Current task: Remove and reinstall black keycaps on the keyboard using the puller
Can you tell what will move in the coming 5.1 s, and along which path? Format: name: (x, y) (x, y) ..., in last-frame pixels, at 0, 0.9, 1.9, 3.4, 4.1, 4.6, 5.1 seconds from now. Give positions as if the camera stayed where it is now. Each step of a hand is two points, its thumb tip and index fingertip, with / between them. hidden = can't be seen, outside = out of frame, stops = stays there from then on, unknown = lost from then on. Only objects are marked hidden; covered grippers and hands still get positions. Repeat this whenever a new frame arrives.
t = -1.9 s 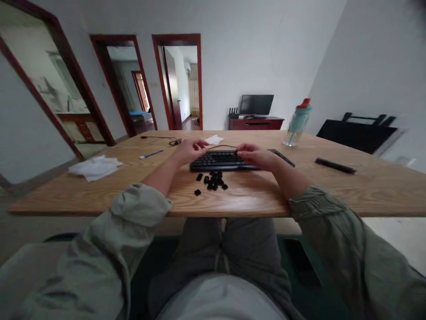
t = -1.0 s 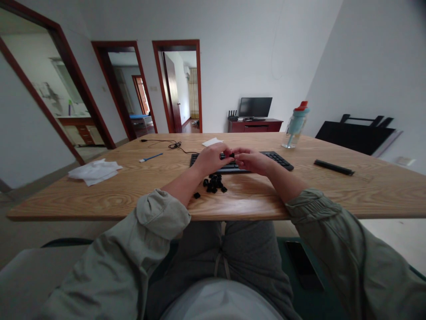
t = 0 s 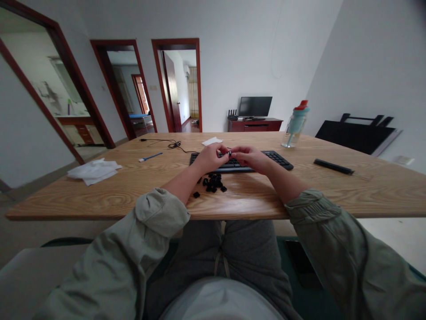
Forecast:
left hand: (229, 156)/(228, 154) (226, 152)/(227, 155) (198, 150)/(198, 147) (197, 153)/(197, 151) (198, 154)/(198, 152) stops
right hand: (231, 156)/(227, 155) (228, 157)/(224, 151) (242, 160)/(240, 160) (245, 163)/(239, 161) (244, 165)/(240, 162) stops

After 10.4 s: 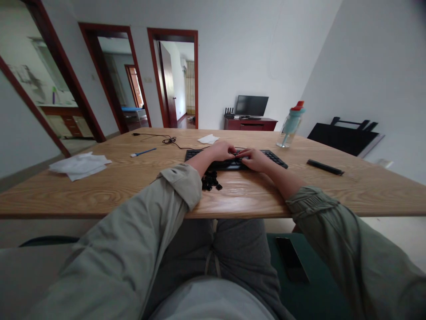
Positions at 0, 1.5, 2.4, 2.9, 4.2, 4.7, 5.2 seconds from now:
left hand: (233, 158)/(236, 156) (235, 158)/(237, 159) (234, 159)/(236, 160) (235, 157)/(237, 156) (228, 155)/(238, 151) (179, 154)/(181, 152) (194, 183)/(195, 177)
right hand: (243, 160)/(234, 158) (249, 150)/(244, 151) (248, 150)/(244, 152) (249, 151)/(245, 153) (247, 151)/(244, 154) (237, 161)/(234, 159) (238, 161)/(235, 160)

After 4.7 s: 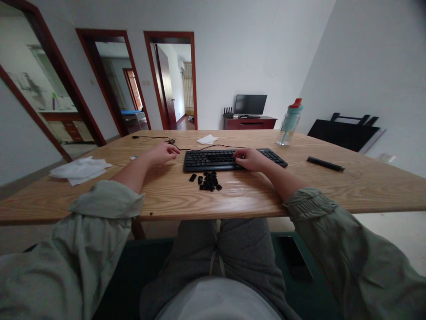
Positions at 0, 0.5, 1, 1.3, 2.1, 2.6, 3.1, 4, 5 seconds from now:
left hand: (179, 156)/(180, 154) (194, 185)/(195, 179) (192, 185)/(191, 181) (188, 183)/(192, 180) (192, 165)/(196, 163) (208, 156)/(210, 156) (207, 155)/(208, 156) (200, 157)/(208, 156) (208, 156)/(208, 156)
right hand: (237, 161)/(233, 159) (238, 161)/(235, 160) (238, 160)/(235, 160) (243, 155)/(240, 156) stops

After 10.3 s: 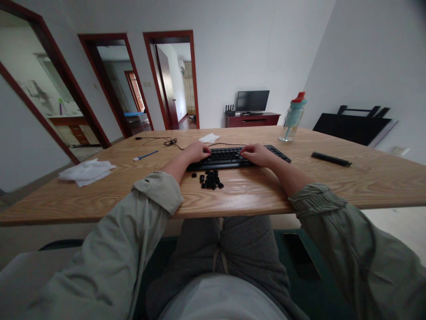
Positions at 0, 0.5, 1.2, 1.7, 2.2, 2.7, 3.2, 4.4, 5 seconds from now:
left hand: (209, 155)/(210, 154) (208, 157)/(210, 156) (198, 155)/(207, 152) (203, 160)/(210, 157) unknown
right hand: (242, 154)/(240, 156) (242, 154)/(240, 156) (228, 207)/(205, 178) unknown

